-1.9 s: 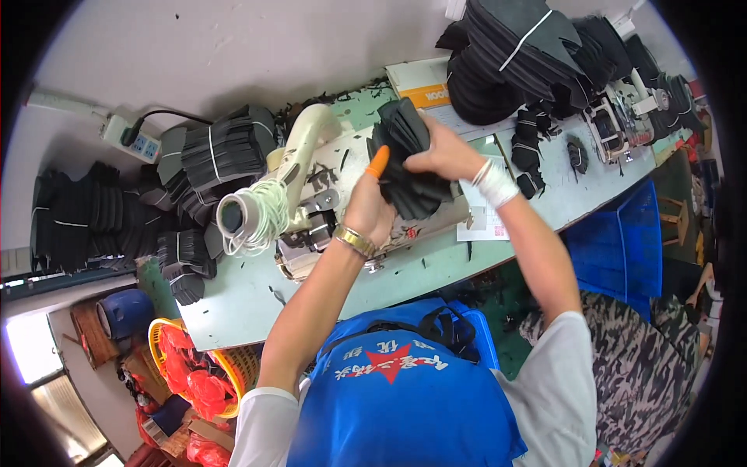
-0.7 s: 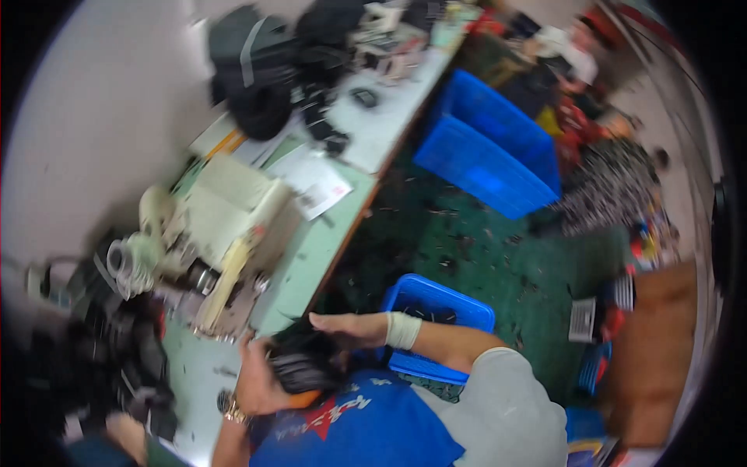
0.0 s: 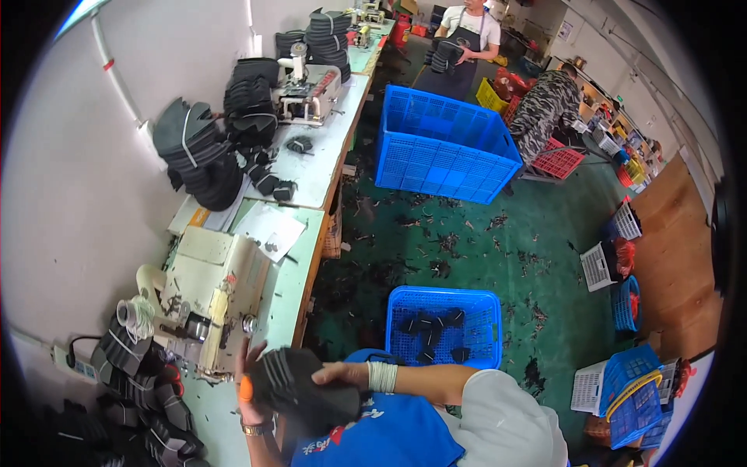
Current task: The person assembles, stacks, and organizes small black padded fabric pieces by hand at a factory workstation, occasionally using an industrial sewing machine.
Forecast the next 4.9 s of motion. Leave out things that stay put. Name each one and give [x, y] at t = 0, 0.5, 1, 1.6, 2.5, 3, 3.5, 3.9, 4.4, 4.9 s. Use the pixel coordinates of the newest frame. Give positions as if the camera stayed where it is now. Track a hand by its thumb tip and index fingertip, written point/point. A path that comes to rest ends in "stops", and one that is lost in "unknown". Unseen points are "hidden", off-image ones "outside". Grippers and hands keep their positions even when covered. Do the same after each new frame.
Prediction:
stack of black padded fabric pieces: [303, 390] [317, 367] [323, 349] [332, 305] [328, 304] [328, 309] [365, 401] [315, 336] [304, 318] [408, 318]
white elastic band: hidden hidden hidden hidden [300, 330] [327, 322] [356, 313] [310, 329] [302, 309] hidden
left hand: [244, 374]/[251, 341] [261, 336]/[280, 318] [276, 328]/[290, 301] [295, 332]/[286, 318] [242, 336]/[238, 332] [341, 346]/[300, 293] [338, 423]/[364, 353] [326, 373]/[283, 351] [301, 330]/[293, 324] [342, 338]/[339, 336]
right hand: [311, 379]/[293, 386] [332, 362]/[311, 370] [335, 361]/[313, 358] [325, 322]/[314, 294] [336, 343]/[317, 297] [335, 325]/[325, 283] [338, 285]/[337, 279] [331, 311]/[357, 320] [327, 338]/[346, 307] [403, 320]/[400, 321]

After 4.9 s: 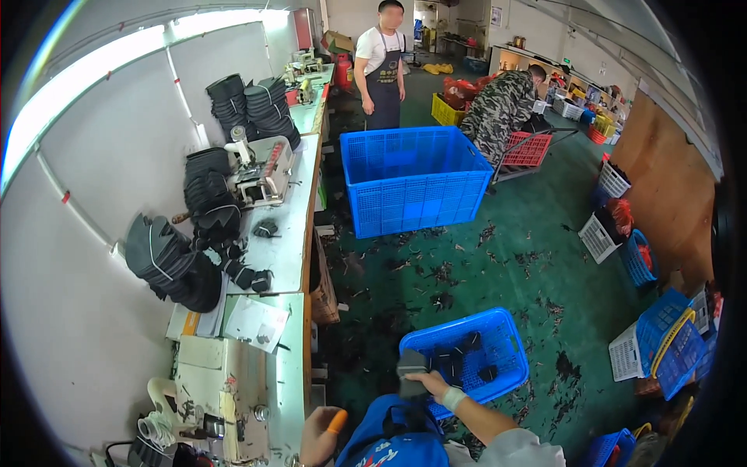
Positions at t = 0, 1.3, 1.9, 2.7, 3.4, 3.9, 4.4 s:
stack of black padded fabric pieces: [412, 372] hidden hidden [432, 394] stops
left hand: [344, 415]/[342, 413] [354, 405]/[351, 407] outside outside outside outside outside
right hand: [407, 376]/[406, 376] [416, 354]/[419, 358] [390, 407]/[400, 403] outside/[400, 451] outside outside outside

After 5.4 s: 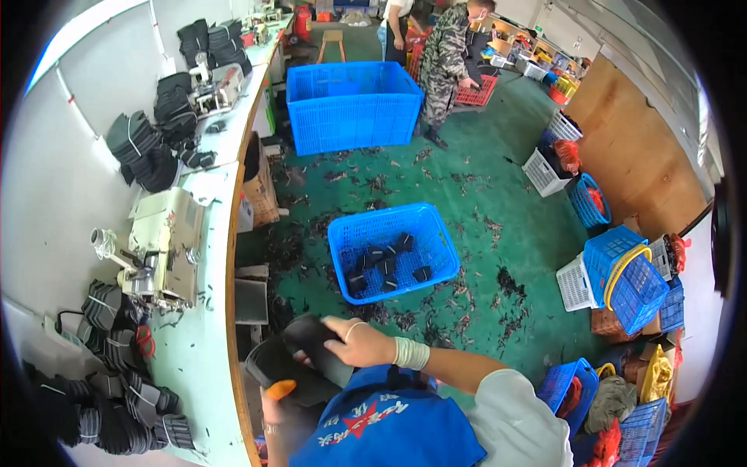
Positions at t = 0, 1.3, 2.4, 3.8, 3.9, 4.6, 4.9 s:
stack of black padded fabric pieces: [298, 360] [359, 359] [378, 349] [340, 297] [322, 306] [231, 287] [219, 270]
white elastic band: [351, 330] [424, 304] [401, 320] [381, 257] hidden hidden hidden
left hand: [278, 375]/[292, 351] [334, 344]/[346, 324] [365, 329]/[353, 322] [307, 314]/[292, 291] [280, 311]/[274, 293] [212, 269]/[199, 260] [197, 259]/[183, 253]
right hand: [329, 341]/[321, 318] [393, 335]/[393, 309] [376, 337]/[375, 330] [360, 262]/[352, 245] [351, 270]/[345, 277] [246, 283]/[239, 293] [244, 265]/[227, 277]

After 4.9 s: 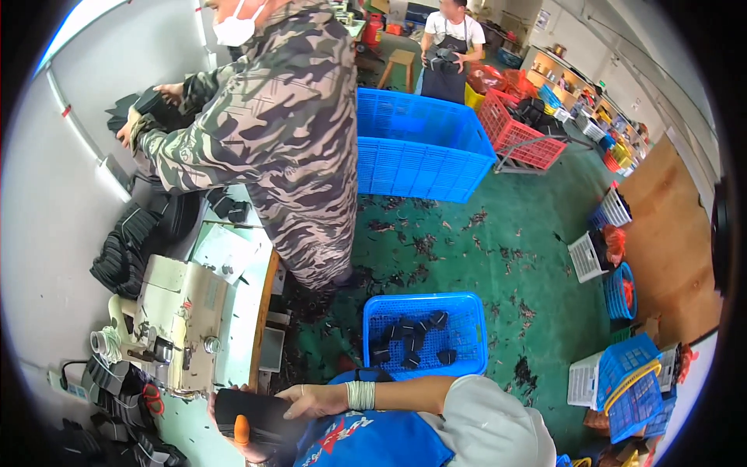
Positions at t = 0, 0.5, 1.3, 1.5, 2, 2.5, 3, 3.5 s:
stack of black padded fabric pieces: [259, 420] [257, 410] [199, 389] [191, 382] [193, 386] [191, 385] [191, 379] [193, 375]
white elastic band: hidden [297, 370] [216, 357] [218, 353] [212, 359] [214, 362] stops
left hand: [237, 424]/[214, 390] [231, 406]/[238, 405] [179, 381]/[192, 394] [170, 384]/[180, 382] [178, 380]/[190, 392] [175, 384]/[186, 389] stops
right hand: [288, 416]/[265, 412] [276, 395]/[268, 393] [202, 375]/[204, 375] [205, 370]/[206, 369] [199, 374]/[199, 368] stops

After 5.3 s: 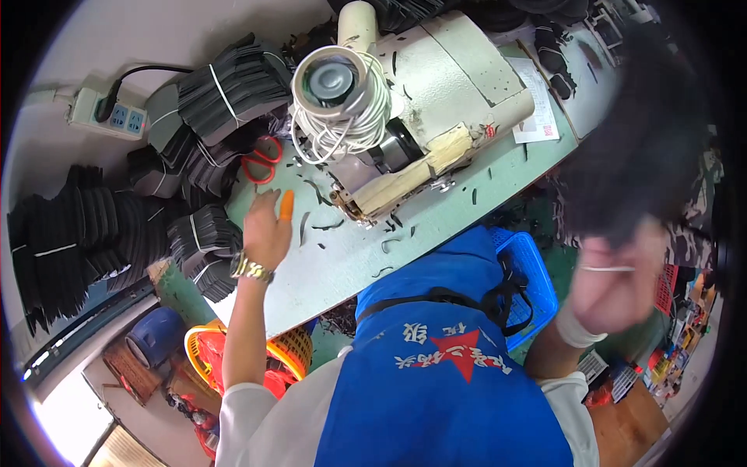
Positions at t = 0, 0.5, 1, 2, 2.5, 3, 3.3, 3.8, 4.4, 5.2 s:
stack of black padded fabric pieces: [630, 146] [397, 265] [387, 266] [371, 238] [360, 236] [374, 232] [368, 239] [393, 218] [377, 236] [431, 196]
white elastic band: [607, 269] [450, 329] [471, 298] [443, 260] [424, 253] [436, 252] [434, 257] [453, 248] [441, 263] [514, 199]
left hand: [292, 206]/[283, 189] [393, 245]/[440, 228] [284, 241]/[368, 210] [354, 214]/[357, 207] [335, 204]/[345, 191] [348, 198]/[342, 200] [342, 204]/[342, 209] [355, 195]/[357, 190] [354, 190]/[353, 182] [352, 207]/[357, 227]
right hand: [604, 234]/[615, 189] [446, 293]/[417, 262] [413, 314]/[398, 282] [396, 263]/[390, 252] [384, 245]/[375, 245] [394, 245]/[385, 242] [391, 250]/[382, 248] [412, 229]/[401, 232] [396, 253]/[391, 247] [467, 193]/[460, 176]

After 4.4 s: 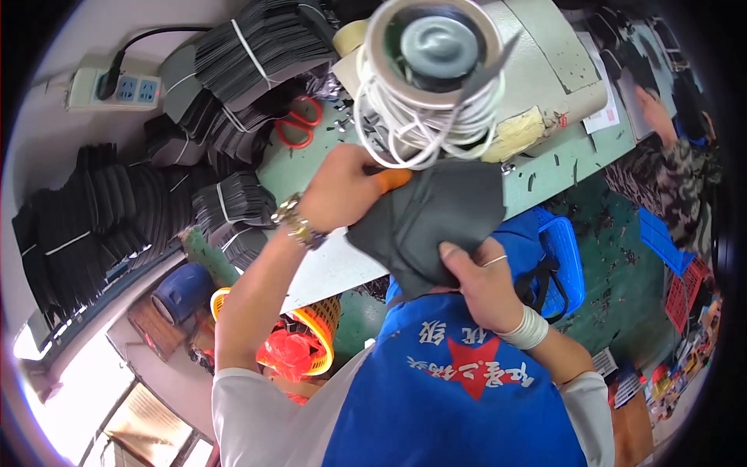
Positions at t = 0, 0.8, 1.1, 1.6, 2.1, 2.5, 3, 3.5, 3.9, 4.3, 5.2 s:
stack of black padded fabric pieces: [430, 222] [493, 183] [495, 183] [496, 184] [494, 185] [485, 183] [504, 187] [508, 182] [509, 207] [483, 267] [461, 235]
single black fabric piece: hidden hidden hidden hidden [319, 147] [289, 140] stops
white elastic band: [495, 260] [580, 205] [581, 211] [582, 217] [575, 226] [560, 224] [584, 228] [580, 233] [541, 280] [553, 258] hidden
left hand: [408, 168]/[406, 157] [403, 185]/[406, 206] [414, 184]/[421, 195] [407, 192]/[416, 200] [344, 193]/[388, 209] [394, 194]/[404, 207] [417, 180]/[428, 190] [423, 187]/[424, 197] [515, 248]/[523, 225] [488, 296]/[469, 282] [478, 212]/[417, 137]
right hand: [449, 244]/[442, 235] [534, 188]/[525, 165] [538, 191]/[531, 168] [536, 195]/[533, 169] [535, 199]/[534, 183] [524, 202]/[524, 179] [545, 203]/[545, 176] [539, 207]/[539, 180] [551, 252]/[542, 208] [510, 277]/[508, 240] [393, 74]/[374, 58]

